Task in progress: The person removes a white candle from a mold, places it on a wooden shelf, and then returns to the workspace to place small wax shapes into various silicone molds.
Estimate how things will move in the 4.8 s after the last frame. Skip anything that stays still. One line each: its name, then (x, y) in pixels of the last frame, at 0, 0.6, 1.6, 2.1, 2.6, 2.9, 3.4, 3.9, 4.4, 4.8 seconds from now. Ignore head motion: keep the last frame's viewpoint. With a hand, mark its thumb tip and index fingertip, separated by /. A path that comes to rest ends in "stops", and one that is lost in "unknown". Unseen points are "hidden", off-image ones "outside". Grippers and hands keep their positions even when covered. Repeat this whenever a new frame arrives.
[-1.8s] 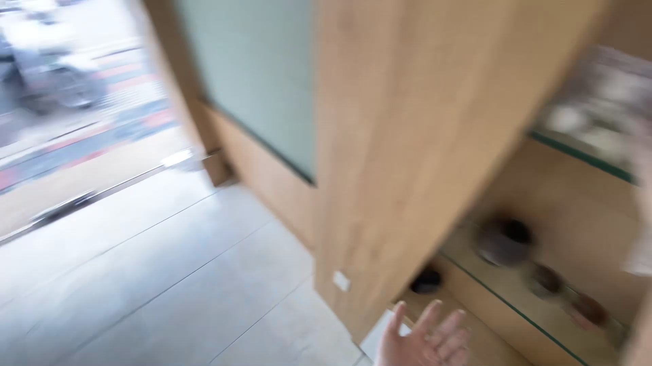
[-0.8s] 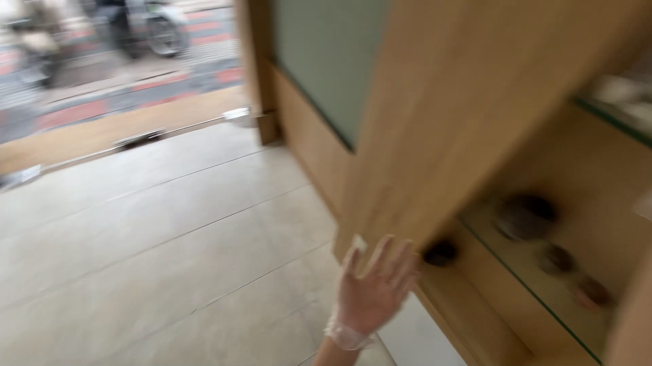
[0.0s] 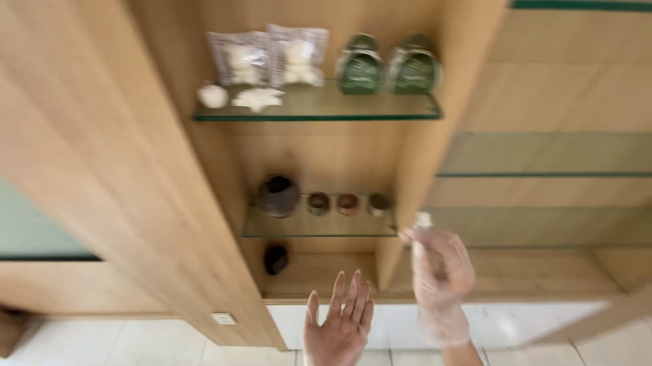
left hand: (313, 294)/(341, 275) outside outside outside outside outside outside unknown
right hand: (416, 239)/(415, 231) outside unknown

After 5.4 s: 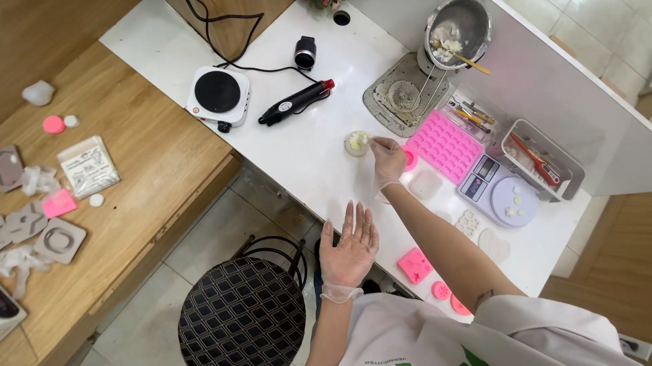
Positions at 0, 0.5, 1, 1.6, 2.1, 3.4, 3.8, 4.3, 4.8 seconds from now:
white and pale yellow figurine candle: (358, 141) (363, 156) (375, 159) (394, 176) (455, 200) outside outside outside outside
left hand: (328, 221)/(349, 204) (345, 218)/(366, 203) (334, 214)/(354, 201) (365, 190)/(384, 188) (411, 185)/(442, 187) outside outside outside outside
right hand: (371, 140)/(374, 140) (374, 159)/(378, 156) (389, 160)/(392, 160) (407, 174)/(411, 170) (484, 198)/(486, 192) outside outside outside outside

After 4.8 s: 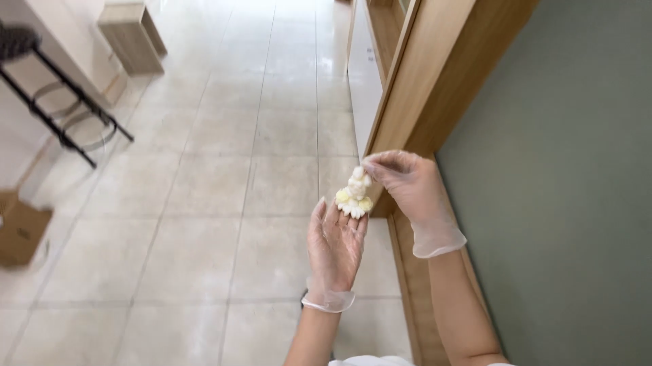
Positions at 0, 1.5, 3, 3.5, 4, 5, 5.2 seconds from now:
white and pale yellow figurine candle: (354, 194) outside outside outside outside outside outside
left hand: (319, 202)/(349, 187) outside outside/(395, 6) outside/(395, 2) outside/(395, 2) outside outside
right hand: (368, 164)/(368, 161) outside outside outside outside outside outside

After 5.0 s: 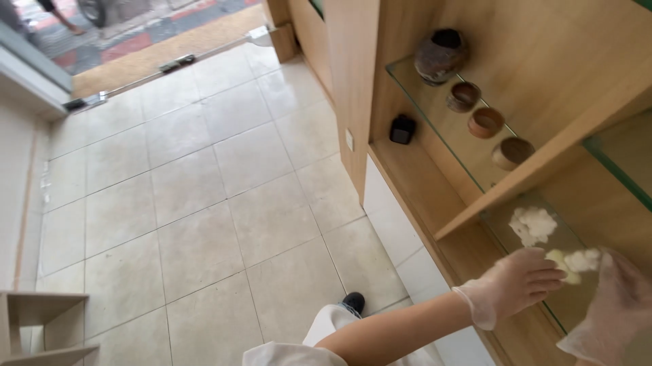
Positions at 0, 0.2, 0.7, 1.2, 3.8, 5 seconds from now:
white and pale yellow figurine candle: (574, 264) (575, 263) (561, 257) (564, 259) (576, 295) (593, 290)
left hand: (531, 250)/(556, 265) (559, 261)/(573, 250) (559, 255)/(571, 248) (569, 248)/(569, 250) (525, 311)/(541, 293) (530, 293)/(549, 307)
right hand: (607, 265)/(607, 257) (598, 261)/(596, 254) (574, 244)/(568, 247) (576, 243)/(569, 248) (578, 307)/(580, 294) (612, 295)/(626, 290)

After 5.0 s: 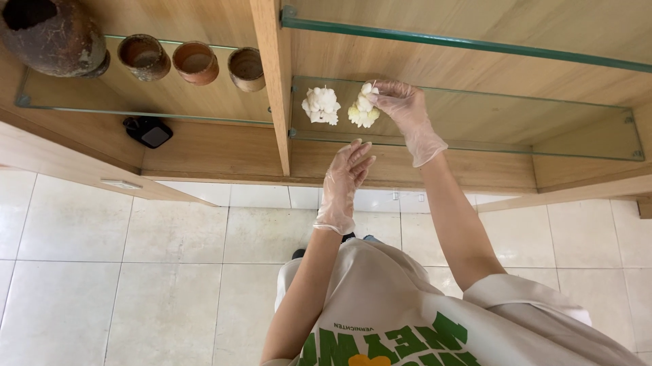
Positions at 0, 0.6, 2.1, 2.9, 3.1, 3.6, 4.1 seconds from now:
white and pale yellow figurine candle: (364, 107) (361, 108) (382, 104) (382, 104) (382, 104) (382, 104) hidden
left hand: (346, 148)/(361, 142) (343, 151)/(359, 144) (282, 332)/(306, 296) (357, 297)/(398, 265) (430, 294)/(472, 274) outside outside
right hand: (372, 97)/(374, 86) (369, 97)/(370, 87) (521, 309)/(492, 290) (614, 354)/(593, 328) outside/(636, 349) outside outside

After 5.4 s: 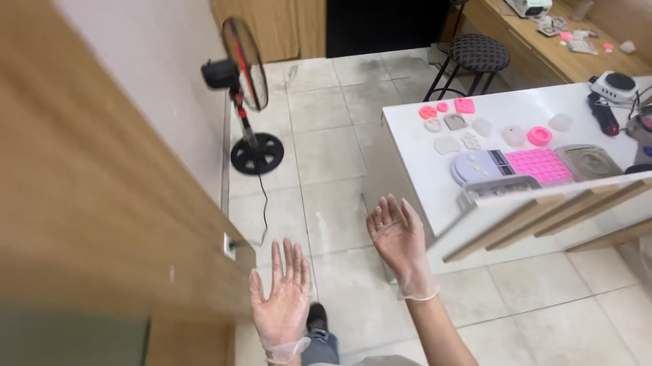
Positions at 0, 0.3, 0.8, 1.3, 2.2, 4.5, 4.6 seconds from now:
left hand: (249, 269)/(271, 239) (255, 156)/(278, 143) (293, 63)/(316, 67) (378, 44)/(394, 51) (523, 48)/(528, 59) (570, 84)/(570, 98) (572, 95)/(567, 111)
right hand: (403, 201)/(392, 198) (392, 132)/(383, 128) (392, 95)/(386, 90) (419, 81)/(416, 79) (499, 74)/(505, 70) outside outside

